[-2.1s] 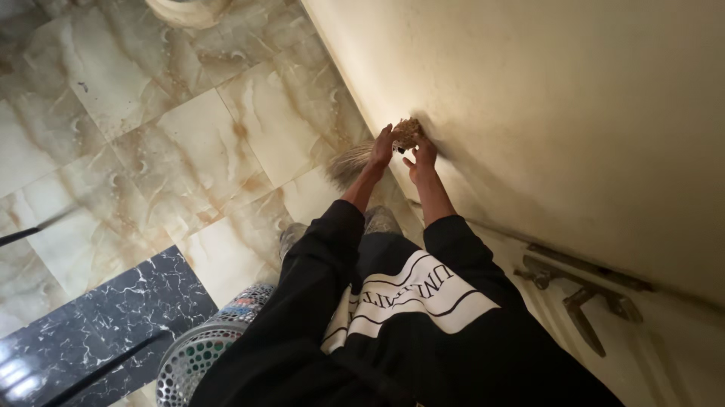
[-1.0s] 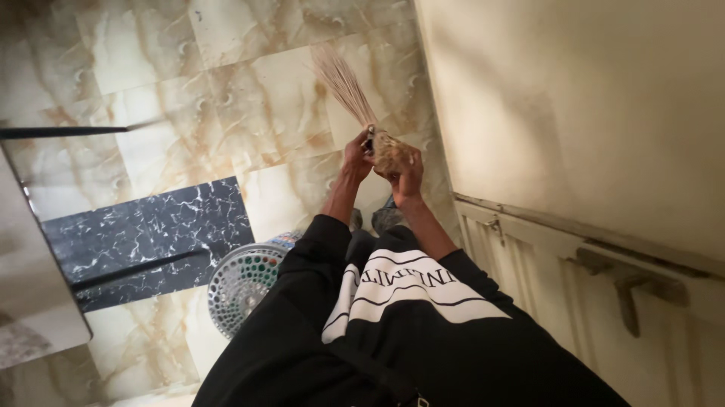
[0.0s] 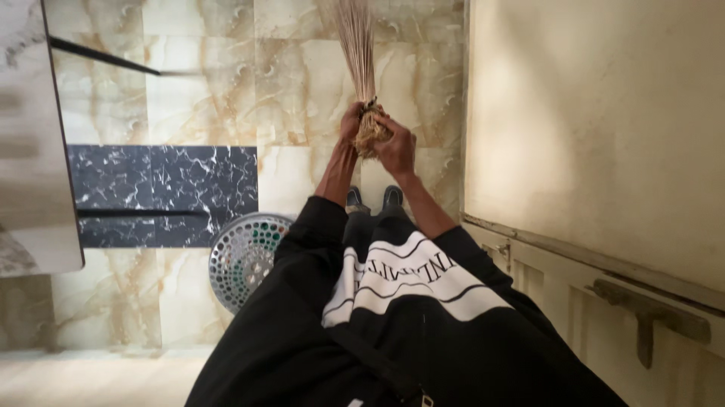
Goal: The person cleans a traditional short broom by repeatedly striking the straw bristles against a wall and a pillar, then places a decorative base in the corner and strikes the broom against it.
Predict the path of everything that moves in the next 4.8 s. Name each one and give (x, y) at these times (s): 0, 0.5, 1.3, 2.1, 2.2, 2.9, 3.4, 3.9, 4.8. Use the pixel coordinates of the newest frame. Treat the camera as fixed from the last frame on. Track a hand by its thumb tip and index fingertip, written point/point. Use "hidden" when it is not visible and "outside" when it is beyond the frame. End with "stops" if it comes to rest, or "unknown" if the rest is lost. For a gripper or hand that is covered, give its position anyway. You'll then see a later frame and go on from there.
short straw broom: (362, 77) (352, 73) (348, 76) (374, 102) (377, 105) (446, 139) (431, 121) (459, 126) (421, 121)
left hand: (361, 99)/(377, 101) (352, 97)/(365, 100) (360, 120)/(361, 121) (390, 138)/(388, 139) (394, 139)/(388, 141) (408, 149)/(415, 151) (417, 139)/(425, 141) (417, 129)/(423, 131) (405, 117)/(412, 119)
right hand: (364, 141)/(376, 116) (365, 142)/(368, 114) (367, 158)/(378, 135) (376, 182)/(376, 171) (374, 183)/(375, 174) (435, 173)/(440, 170) (430, 157)/(435, 148) (450, 159)/(457, 156) (420, 156)/(421, 154)

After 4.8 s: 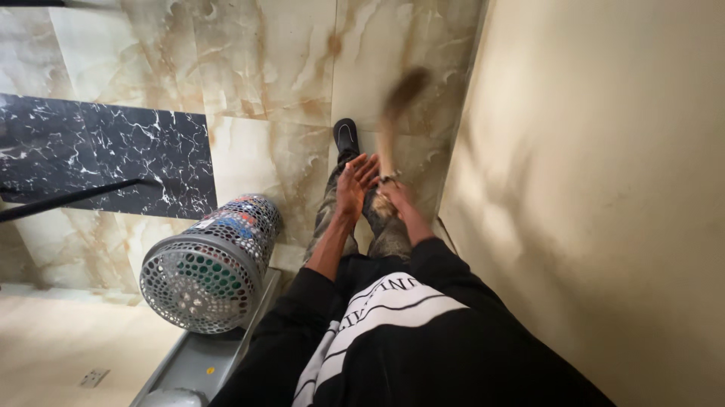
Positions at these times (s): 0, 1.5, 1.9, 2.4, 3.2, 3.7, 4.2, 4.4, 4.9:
short straw broom: (387, 136) (321, 98) (379, 71) (383, 63) (430, 50) (472, 26) outside outside outside
left hand: (347, 164)/(364, 154) (314, 122)/(335, 112) (317, 104)/(341, 95) (343, 86)/(365, 81) (365, 69)/(383, 65) (375, 56)/(395, 52) (387, 29)/(407, 24) (384, 28)/(407, 22) (376, 6)/(400, 4)
right hand: (375, 187)/(381, 177) (328, 159)/(330, 153) (377, 146)/(390, 128) (383, 121)/(395, 108) (422, 110)/(439, 98) (446, 94)/(464, 75) (432, 76)/(441, 61) (447, 60)/(463, 41) (426, 46)/(437, 28)

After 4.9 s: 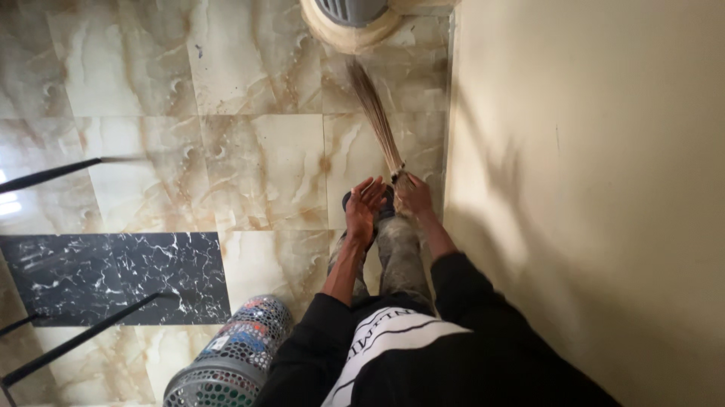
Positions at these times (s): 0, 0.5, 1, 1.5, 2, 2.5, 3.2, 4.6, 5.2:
short straw broom: (383, 133) (421, 108) (438, 84) (435, 79) (452, 74) (437, 91) (451, 93) (441, 99) (440, 101)
left hand: (352, 189)/(371, 179) (368, 171)/(386, 160) (389, 158)/(407, 147) (395, 149)/(413, 139) (389, 155)/(405, 144) (387, 155)/(405, 145) (381, 162)/(397, 151) (365, 170)/(383, 158) (362, 170)/(378, 157)
right hand: (398, 191)/(406, 172) (423, 167)/(431, 154) (443, 131)/(453, 120) (443, 132)/(450, 116) (455, 133)/(467, 112) (444, 160)/(457, 142) (446, 153)/(461, 142) (439, 167)/(454, 149) (444, 160)/(453, 150)

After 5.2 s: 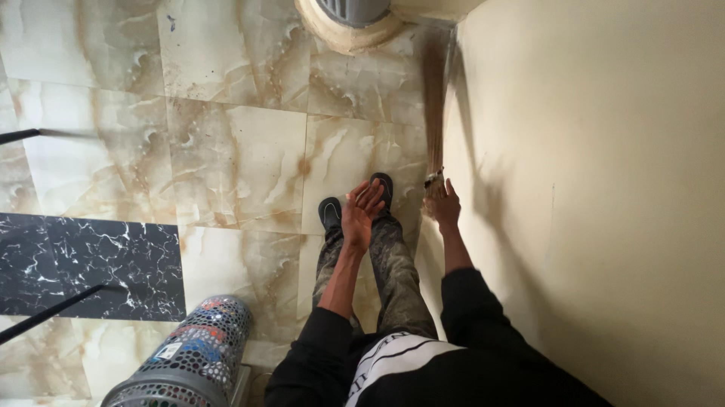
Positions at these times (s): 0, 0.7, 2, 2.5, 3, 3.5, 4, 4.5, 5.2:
short straw broom: (435, 124) (428, 144) (364, 139) (349, 140) (379, 160) (336, 150) (308, 167) (347, 161) (421, 129)
left hand: (349, 195)/(366, 181) (348, 198)/(367, 185) (330, 207)/(349, 190) (324, 209)/(344, 192) (313, 217)/(331, 198) (298, 222)/(319, 202) (293, 226)/(312, 205) (291, 222)/(312, 201) (306, 213)/(325, 195)
right hand: (432, 187)/(441, 176) (416, 219)/(437, 197) (370, 196)/(372, 184) (365, 199)/(370, 178) (371, 224)/(382, 208) (355, 231)/(361, 207) (328, 233)/(339, 220) (351, 218)/(365, 201) (414, 168)/(422, 164)

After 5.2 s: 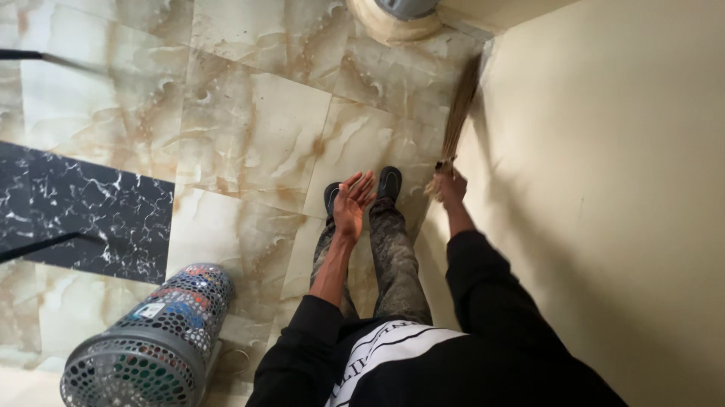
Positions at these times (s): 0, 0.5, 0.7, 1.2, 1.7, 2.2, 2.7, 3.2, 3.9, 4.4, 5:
short straw broom: (453, 129) (388, 120) (403, 126) (350, 94) (336, 75) (336, 59) (343, 71) (387, 151) (369, 102) (381, 70) (358, 141)
left hand: (342, 186)/(359, 173) (349, 183)/(366, 169) (345, 184)/(362, 169) (313, 184)/(331, 169) (289, 180)/(311, 162) (280, 185)/(300, 165) (296, 190)/(311, 168) (341, 163)/(353, 143) (347, 163)/(356, 143) (344, 168)/(353, 147) (339, 171)/(346, 151)
right hand: (440, 164)/(446, 163) (389, 173)/(397, 156) (389, 185)/(398, 172) (362, 167)/(368, 148) (349, 145)/(359, 125) (345, 121)/(353, 104) (375, 143)/(379, 110) (451, 159)/(429, 142) (447, 135)/(432, 114) (433, 105)/(428, 88) (422, 158)/(410, 146)

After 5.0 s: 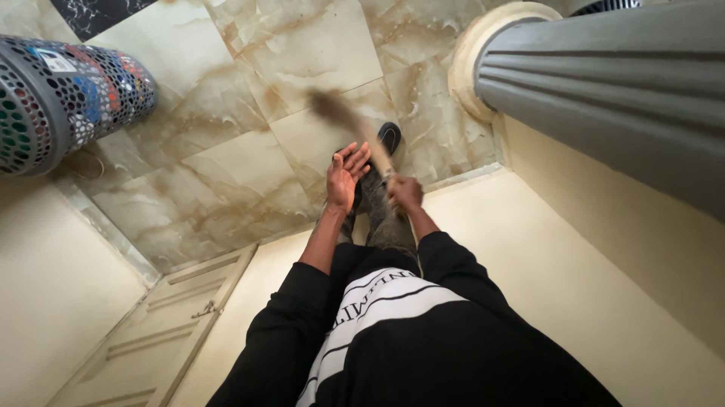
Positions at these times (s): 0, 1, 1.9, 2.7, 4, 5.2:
short straw broom: (365, 136) (376, 101) (354, 90) (317, 90) (298, 59) (297, 63)
left hand: (336, 156)/(353, 144) (315, 154)/(334, 141) (275, 137)/(299, 128) (259, 133)/(286, 123) (251, 110)/(280, 101) (250, 96)/(277, 88)
right hand: (389, 192)/(391, 177) (390, 153)/(396, 149) (360, 152)/(369, 139) (335, 149)/(338, 143) (325, 162)/(333, 138) (318, 121)/(318, 105)

